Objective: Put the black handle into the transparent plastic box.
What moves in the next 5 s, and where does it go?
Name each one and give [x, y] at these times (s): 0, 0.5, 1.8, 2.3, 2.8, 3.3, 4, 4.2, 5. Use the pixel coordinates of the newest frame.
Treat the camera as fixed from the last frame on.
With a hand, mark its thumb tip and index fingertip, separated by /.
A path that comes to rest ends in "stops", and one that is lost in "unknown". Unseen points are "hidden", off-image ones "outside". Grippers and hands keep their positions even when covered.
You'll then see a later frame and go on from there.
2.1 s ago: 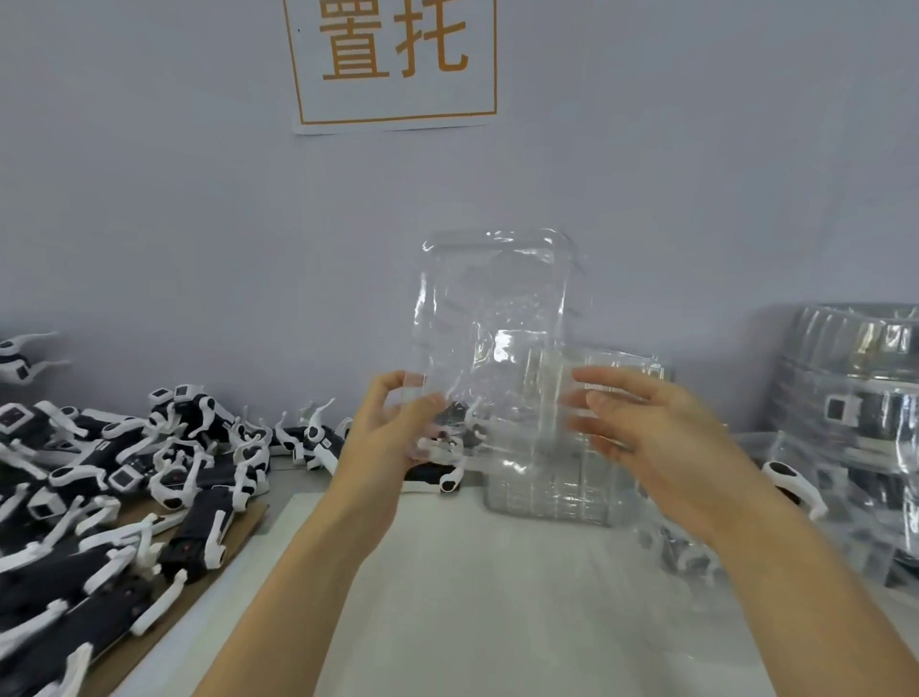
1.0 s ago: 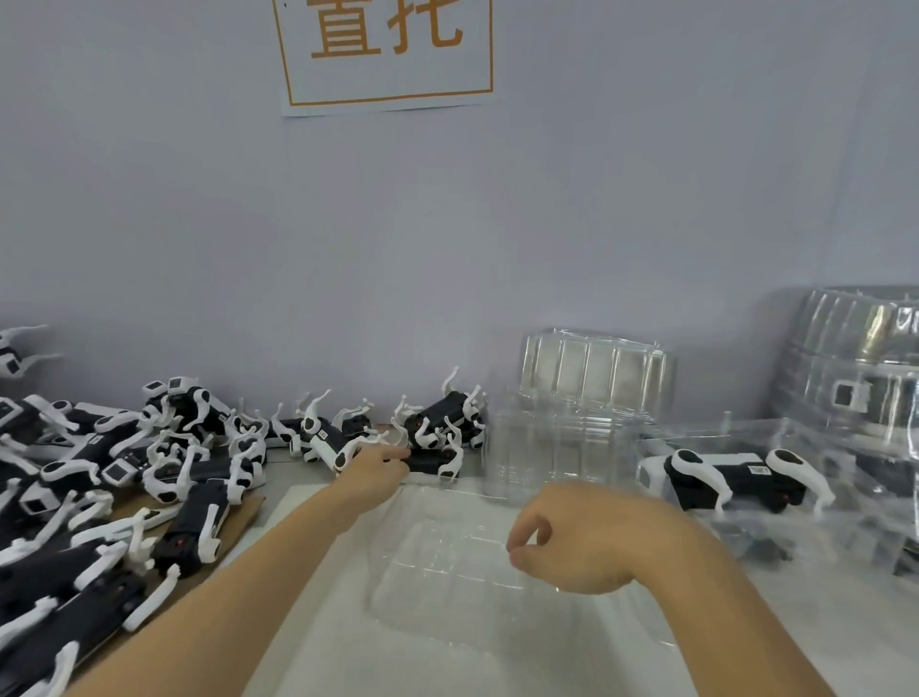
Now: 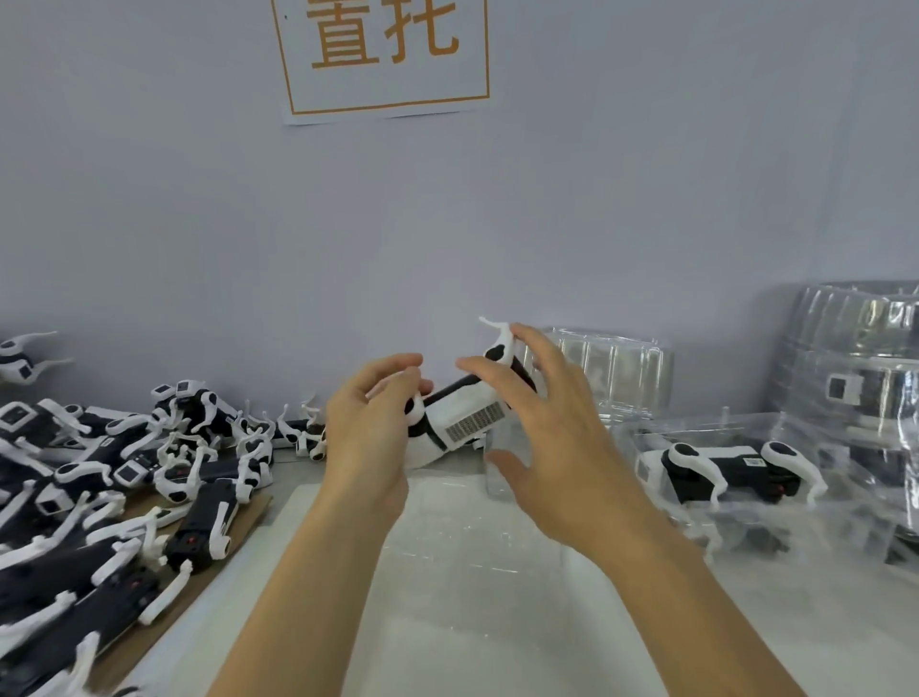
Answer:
clear plastic tray: [474, 568] [474, 568] [469, 582] [472, 582] [470, 587] stops
black and white robot dog toy: [462, 410] [474, 391] [470, 519] [462, 518] [466, 530] [467, 533] [467, 536] [468, 539] [464, 543]
left hand: [415, 376]/[425, 358] [457, 373]/[449, 338] [402, 552]/[438, 489] [418, 517]/[437, 500] [429, 492]/[437, 488] [423, 500]/[431, 490] [420, 490]/[430, 490] [421, 498]/[428, 490] [415, 531]/[427, 493]
right hand: [488, 450]/[455, 361] [485, 420]/[506, 378] [477, 521]/[479, 497] [470, 526]/[482, 528] [473, 533]/[479, 518] [476, 534]/[483, 509] [479, 537]/[493, 531] [474, 538]/[478, 513] [436, 539]/[416, 515]

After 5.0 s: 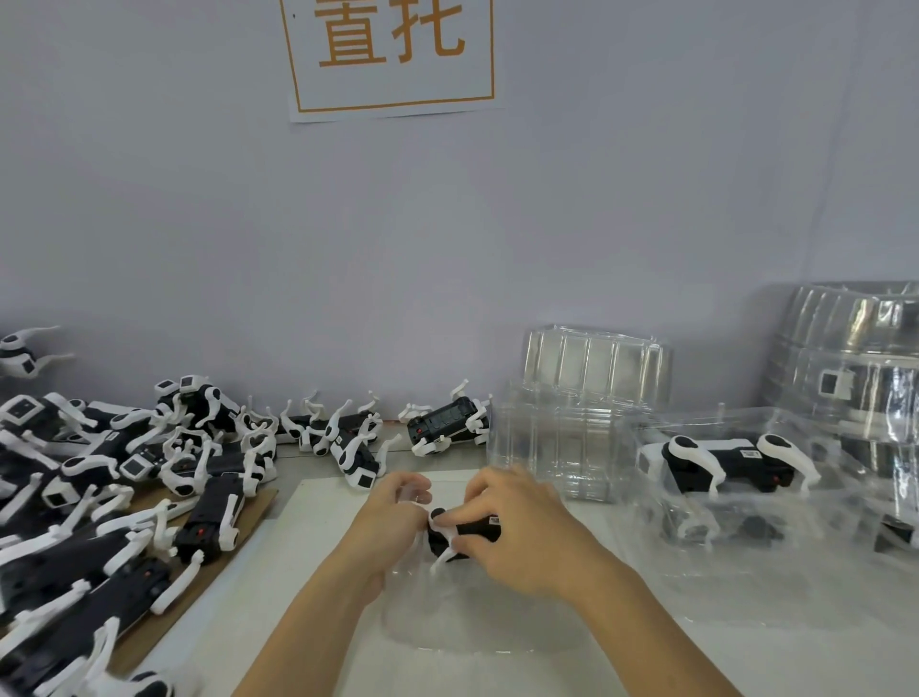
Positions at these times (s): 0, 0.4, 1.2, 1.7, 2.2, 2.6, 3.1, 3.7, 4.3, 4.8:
clear plastic tray: [478, 578] [481, 577] [498, 570] [469, 495] [405, 384] [418, 396] [470, 430] [497, 437] [581, 388] [736, 406]
black and white robot dog toy: [471, 532] [473, 536] [495, 527] [466, 496] [415, 384] [429, 391] [477, 430] [484, 425] [576, 363] [727, 379]
left hand: [421, 522]/[432, 485] [444, 493]/[432, 481] [520, 534]/[511, 496] [492, 528]/[479, 481] [341, 371]/[412, 386] [347, 371]/[420, 388] [429, 402]/[474, 416] [523, 463]/[495, 400] [504, 372]/[515, 396] [643, 384]/[636, 377]
right hand: [444, 528]/[424, 505] [474, 518]/[444, 506] [513, 480]/[499, 488] [556, 391]/[535, 371] [446, 436]/[444, 418] [447, 457]/[459, 437] [505, 386]/[505, 370] [553, 326]/[555, 336] [666, 304]/[666, 347] [808, 325]/[798, 315]

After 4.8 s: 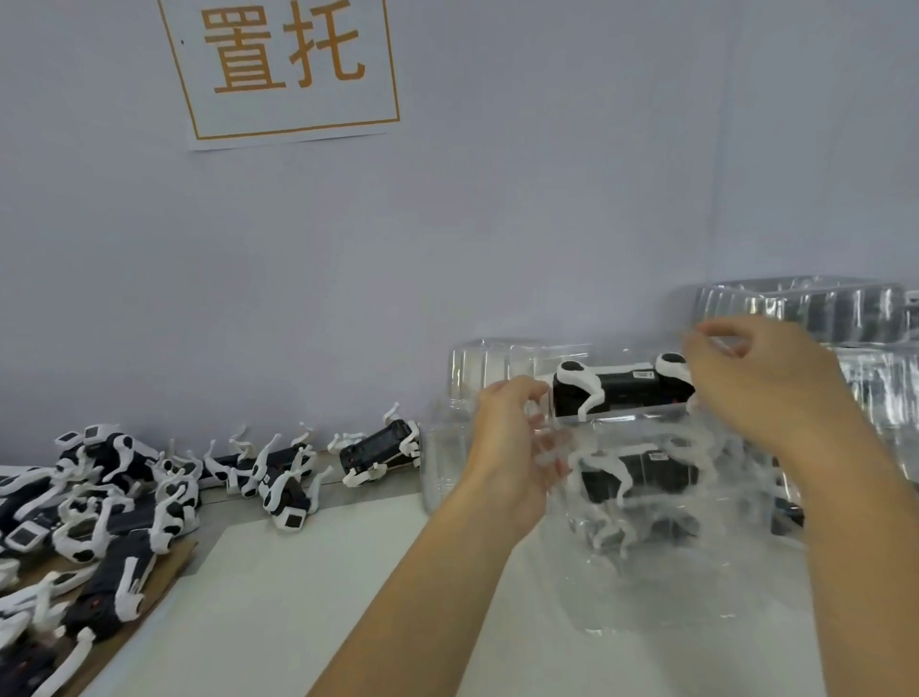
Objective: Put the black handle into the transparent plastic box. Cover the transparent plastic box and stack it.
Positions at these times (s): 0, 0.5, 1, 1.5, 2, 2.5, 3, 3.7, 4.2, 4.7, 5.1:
black and white robot dog toy: [622, 388] [642, 379] [628, 392] [615, 396] [609, 395] [612, 396] [613, 397] [640, 380] [633, 392] [602, 402] [602, 402]
stack of clear plastic trays: [510, 371] [510, 371] [510, 371] [524, 372] [481, 351] [376, 379] [285, 486] [285, 486] [285, 486] [285, 486] [274, 475]
left hand: [546, 399]/[542, 392] [563, 363]/[554, 384] [565, 377]/[544, 389] [496, 362]/[500, 317] [437, 354]/[452, 338] [369, 397]/[362, 390] [442, 455]/[413, 434] [539, 447]/[559, 505] [535, 437]/[515, 414] [484, 437]/[448, 406] [325, 491]/[293, 479]
right hand: [684, 332]/[681, 321] [671, 371]/[664, 359] [661, 363]/[647, 352] [641, 369]/[626, 365] [643, 362]/[622, 365] [654, 376]/[632, 380] [658, 376]/[635, 383] [675, 366]/[648, 370] [675, 386]/[642, 380] [562, 344]/[537, 337] [430, 410]/[398, 402]

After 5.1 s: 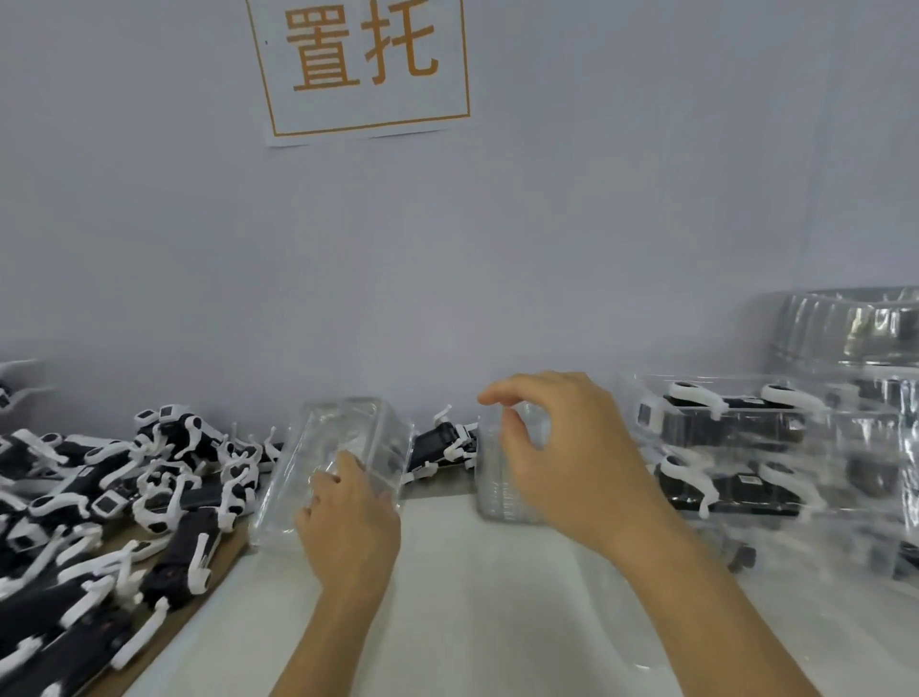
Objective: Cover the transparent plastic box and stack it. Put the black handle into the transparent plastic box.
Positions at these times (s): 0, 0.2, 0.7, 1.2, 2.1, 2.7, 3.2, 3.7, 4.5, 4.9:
stack of clear plastic trays: [337, 467] [340, 447] [440, 415] [321, 407] [267, 511] stops
clear plastic tray: hidden hidden hidden [528, 416] [502, 470] [459, 598] stops
black and white robot dog toy: [438, 446] [438, 446] [438, 446] [438, 446] [438, 446] [433, 446] [417, 452] [413, 448] [476, 394] [511, 404]
left hand: [382, 486]/[352, 472] [372, 442]/[342, 434] [437, 412]/[436, 400] [323, 384]/[316, 398] [440, 523]/[421, 488] [420, 473]/[413, 444] [405, 491]/[403, 493] [376, 451]/[394, 453] [380, 411]/[396, 372] [472, 464]/[508, 443]
right hand: [504, 411]/[471, 401] [478, 432]/[452, 422] [495, 391]/[471, 399] [599, 376]/[569, 379] [544, 474]/[568, 524] [522, 578]/[516, 581] [491, 579]/[481, 560] [489, 577]/[480, 566] [453, 448]/[451, 417] [494, 422]/[500, 411]

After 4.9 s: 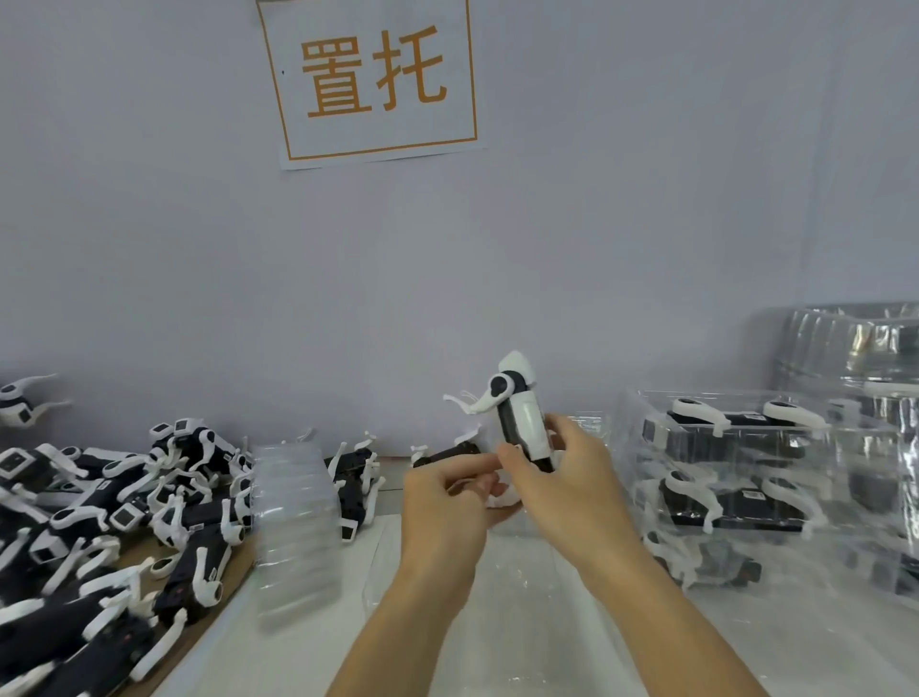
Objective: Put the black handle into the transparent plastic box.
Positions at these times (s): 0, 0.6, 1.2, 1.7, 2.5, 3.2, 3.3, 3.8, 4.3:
clear plastic tray: [481, 604] [481, 604] [481, 604] [471, 622] [483, 630] [484, 631] [487, 631] [485, 624] [485, 621]
black and white robot dog toy: [520, 420] [461, 460] [463, 497] [456, 559] [465, 578] [448, 585] [450, 585] [477, 585] [483, 582]
left hand: [482, 478]/[517, 458] [415, 421]/[417, 390] [404, 504]/[423, 480] [414, 525]/[433, 535] [416, 542]/[427, 537] [415, 568]/[426, 539] [415, 567]/[426, 540] [449, 554]/[430, 535] [483, 575]/[470, 532]
right hand: [503, 438]/[509, 427] [490, 458]/[458, 444] [495, 512]/[480, 466] [500, 564]/[479, 538] [513, 574]/[496, 568] [450, 569]/[411, 586] [458, 573]/[418, 597] [523, 555]/[491, 529] [518, 511]/[491, 509]

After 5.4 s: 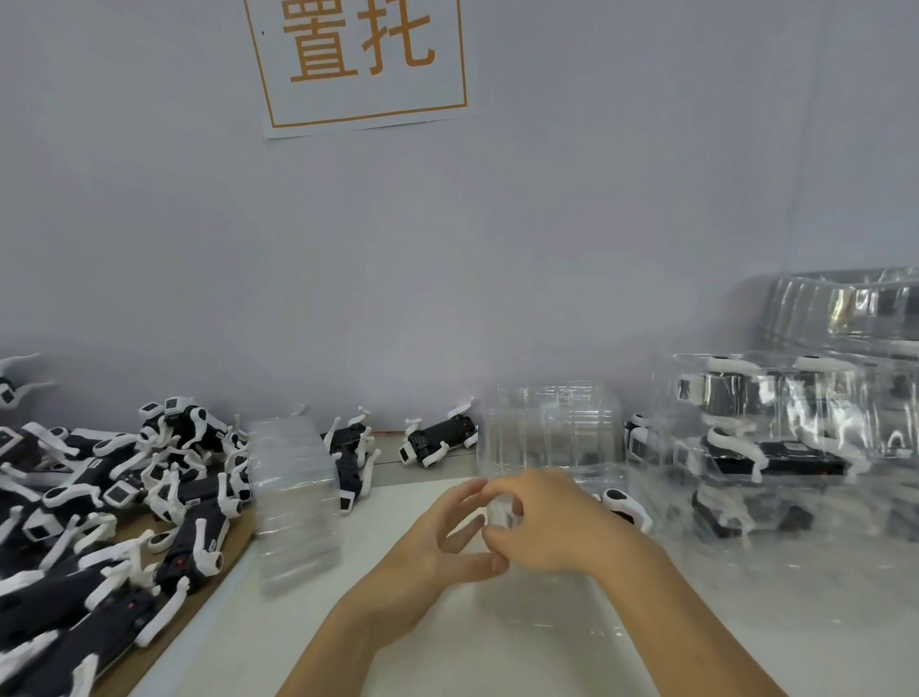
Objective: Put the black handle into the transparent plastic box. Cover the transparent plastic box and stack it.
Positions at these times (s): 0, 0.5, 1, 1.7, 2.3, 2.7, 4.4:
clear plastic tray: [567, 560] [691, 545] [714, 539] [721, 545] stops
black and white robot dog toy: [574, 514] [685, 516] [709, 514] [753, 510] stops
stack of clear plastic trays: [550, 434] [550, 434] [555, 443] [540, 400] [555, 455] stops
clear plastic tray: hidden hidden hidden hidden [532, 303] [511, 352] [536, 421]
black and white robot dog toy: [439, 437] [439, 437] [439, 437] [439, 437] [439, 437] hidden [416, 450]
left hand: [509, 574]/[494, 484] [504, 463]/[502, 424] [517, 418]/[539, 416] [486, 367]/[496, 356] [498, 328]/[500, 315] [445, 375]/[449, 360] [404, 415]/[419, 415]
right hand: [483, 527]/[468, 496] [621, 528]/[598, 499] [621, 498]/[605, 479] [593, 450]/[573, 436] [567, 356]/[577, 331] [542, 381]/[526, 394] [606, 395]/[586, 390]

